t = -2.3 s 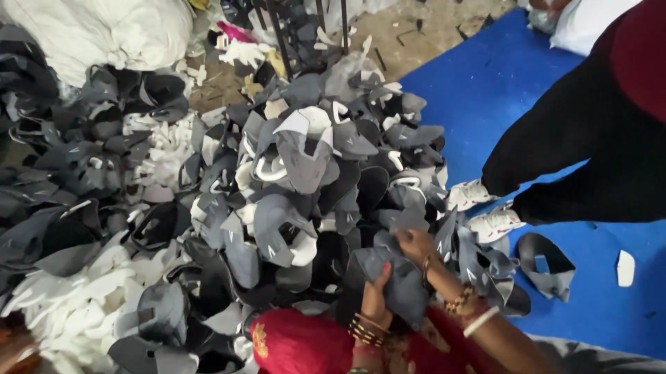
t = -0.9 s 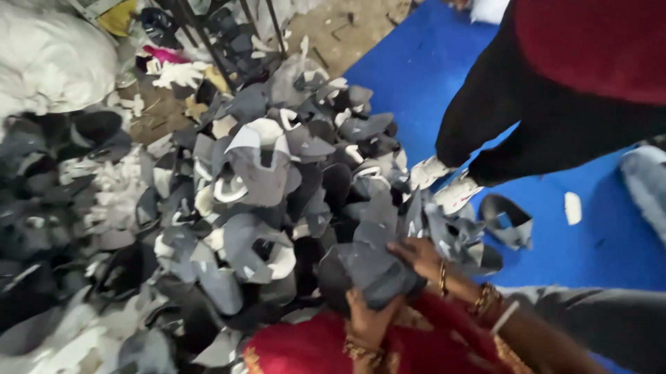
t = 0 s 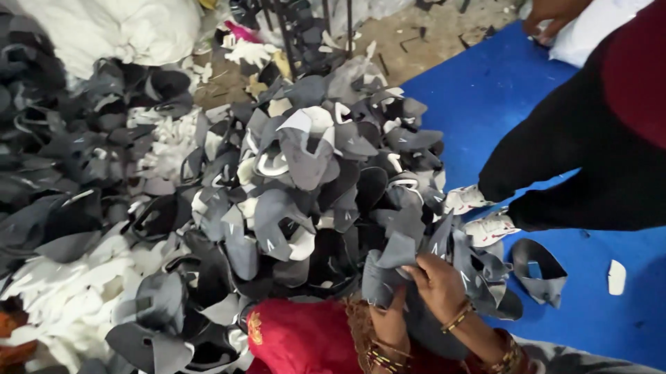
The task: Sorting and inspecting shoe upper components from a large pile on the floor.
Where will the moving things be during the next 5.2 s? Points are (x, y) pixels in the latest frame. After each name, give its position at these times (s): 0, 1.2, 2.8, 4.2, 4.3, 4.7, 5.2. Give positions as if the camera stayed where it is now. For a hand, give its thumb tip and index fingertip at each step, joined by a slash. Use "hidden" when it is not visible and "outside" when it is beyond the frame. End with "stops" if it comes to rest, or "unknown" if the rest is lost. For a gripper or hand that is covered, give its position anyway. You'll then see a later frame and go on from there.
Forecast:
grey shoe upper with white logo: (389, 272) (364, 283) hidden hidden hidden hidden hidden
grey shoe upper with pale lining: (308, 149) (308, 149) (308, 149) (326, 272) (331, 263) (325, 268) (332, 272)
left hand: (401, 289)/(392, 282) (394, 336)/(393, 305) (295, 300)/(298, 282) (276, 259)/(298, 234) (287, 263)/(304, 239) (329, 285)/(342, 272) (326, 301)/(352, 268)
right hand: (406, 269)/(420, 269) (396, 317)/(382, 300) (364, 13)/outside (427, 264)/(422, 260) (423, 267)/(416, 264) (350, 300)/(350, 279) (353, 293)/(359, 284)

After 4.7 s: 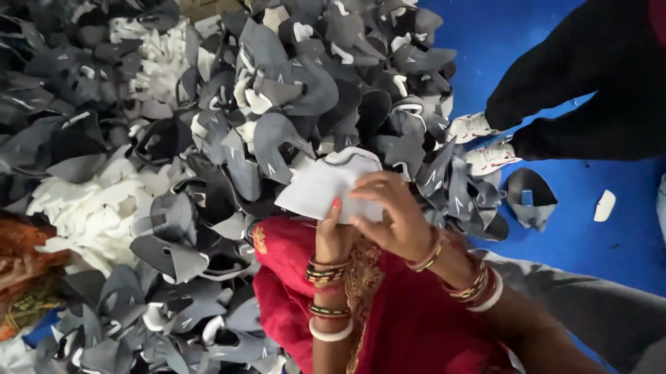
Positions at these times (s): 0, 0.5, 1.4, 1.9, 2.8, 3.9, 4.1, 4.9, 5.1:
grey shoe upper with pale lining: (331, 189) (338, 193) (367, 202) (362, 202) (373, 195) (379, 199) (381, 205) (385, 196) (380, 191)
left hand: (335, 203)/(348, 192) (332, 217)/(358, 188) (366, 231)/(367, 213) (371, 222)/(371, 207) (380, 214)/(377, 203) (376, 203)/(378, 194) (375, 204)/(379, 193) (379, 194)/(387, 189) (377, 196)/(384, 193)
right hand: (356, 213)/(357, 194) (360, 208)/(365, 200) (369, 175)/(377, 167) (377, 150)/(386, 171) (397, 149)/(405, 171) (389, 161)/(393, 170) (390, 167)/(390, 171) (393, 157)/(398, 162) (387, 153)/(393, 157)

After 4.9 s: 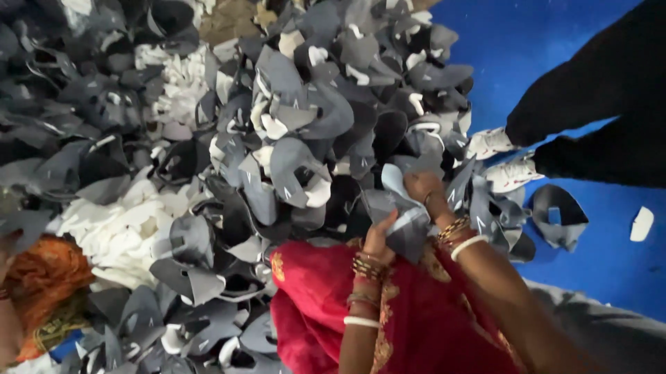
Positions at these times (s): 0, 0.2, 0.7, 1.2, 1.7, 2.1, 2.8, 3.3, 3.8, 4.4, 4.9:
grey shoe upper with pale lining: (398, 215) (392, 210) (391, 211) (390, 217) (405, 212) (406, 236) (414, 250) (399, 225) (377, 209) (367, 218) (375, 247)
left hand: (392, 217)/(400, 211) (389, 219)/(396, 215) (408, 233)/(410, 221) (395, 245)/(399, 223) (398, 245)/(397, 219) (425, 258)/(407, 231) (396, 240)/(386, 224) (389, 236)/(383, 217) (397, 261)/(401, 247) (395, 235)/(387, 222) (333, 284)/(340, 264)
right hand: (405, 176)/(410, 180) (399, 172)/(405, 176) (405, 172)/(406, 174) (397, 180)/(400, 183) (458, 181)/(437, 186) (407, 228)/(413, 205) (414, 214)/(422, 225) (416, 201)/(412, 197) (410, 272)/(405, 242) (421, 221)/(417, 219) (389, 263)/(362, 215)

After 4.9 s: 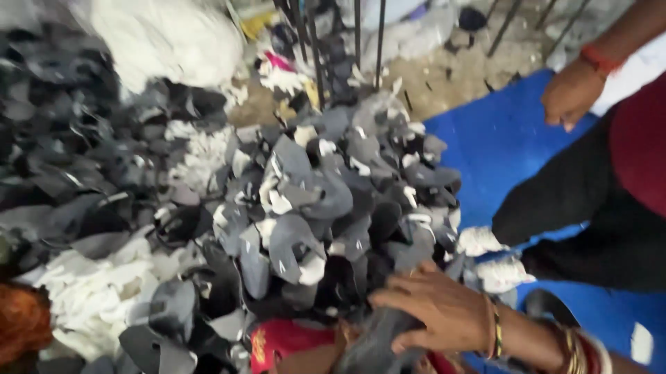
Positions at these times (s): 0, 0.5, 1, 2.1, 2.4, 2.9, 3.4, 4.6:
grey shoe upper with grey lining: (352, 237) (352, 237) (343, 246) (338, 290) (356, 282) (369, 299) (381, 311) (395, 304)
left hand: (336, 373)/(343, 350) (314, 325)/(322, 310) (331, 341)/(348, 329) (319, 312)/(351, 283) (365, 306)/(359, 285) (369, 307)/(374, 299) (391, 324)/(385, 305) (374, 328)/(383, 304)
right hand: (401, 353)/(375, 301) (398, 77)/(406, 79) (355, 256)/(353, 249) (357, 330)/(350, 297) (399, 247)/(397, 245) (405, 274)/(401, 259) (399, 267)/(398, 271) (445, 322)/(421, 270)

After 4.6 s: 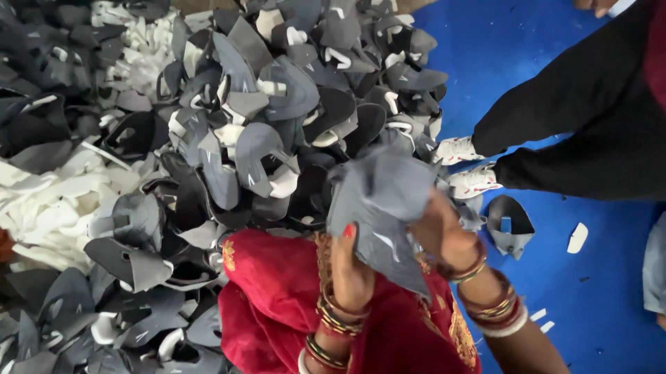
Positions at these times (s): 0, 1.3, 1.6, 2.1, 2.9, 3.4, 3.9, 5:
grey shoe upper with grey lining: (383, 213) (391, 231) (353, 214) (347, 220) (375, 228) hidden hidden hidden
grey shoe upper with white foam collar: (390, 161) (390, 161) (390, 161) (390, 161) (390, 161) (390, 161) (385, 175) (309, 179)
left hand: (356, 235)/(365, 212) (321, 248)/(347, 221) (384, 274)/(389, 254) (386, 237)/(386, 229) (368, 272)/(365, 239) (280, 226)/(293, 213) (313, 242)/(322, 232) (281, 221)/(326, 188)
right hand: (433, 228)/(410, 177) (431, 217)/(420, 222) (381, 244)/(373, 218) (395, 224)/(397, 215) (412, 188)/(425, 144) (386, 60)/(368, 56) (385, 179)/(399, 154) (326, 227)/(319, 194)

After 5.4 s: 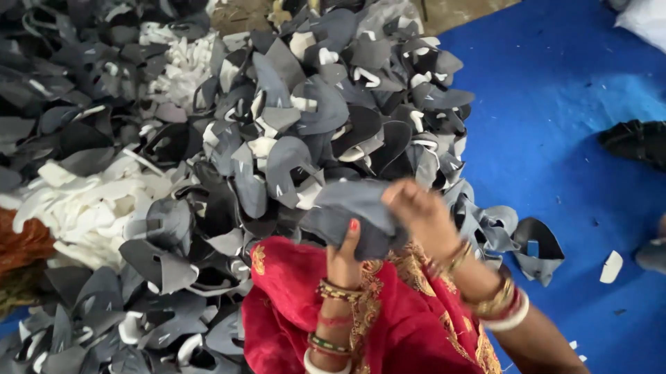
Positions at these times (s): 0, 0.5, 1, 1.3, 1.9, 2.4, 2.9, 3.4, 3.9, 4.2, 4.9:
grey shoe upper with white foam collar: (354, 218) (342, 258) (386, 231) (387, 230) (385, 233) (408, 214) (399, 250) (399, 243) (396, 222) (379, 241) (380, 229)
left hand: (355, 224)/(349, 206) (343, 271)/(350, 260) (386, 220)/(390, 217) (390, 232)/(393, 222) (408, 250)/(407, 237) (413, 242)/(404, 221) (406, 256)/(402, 246) (402, 252)/(396, 240) (409, 260)/(410, 249) (404, 265)/(400, 250) (400, 240)/(388, 231)
right hand: (406, 189)/(393, 194) (351, 211)/(365, 224) (407, 196)/(409, 207) (406, 186)/(408, 199) (404, 198)/(409, 212) (505, 192)/(450, 180) (418, 238)/(436, 237) (417, 225)/(422, 227) (438, 254)/(425, 249) (410, 280)/(408, 248) (422, 230)/(418, 232)

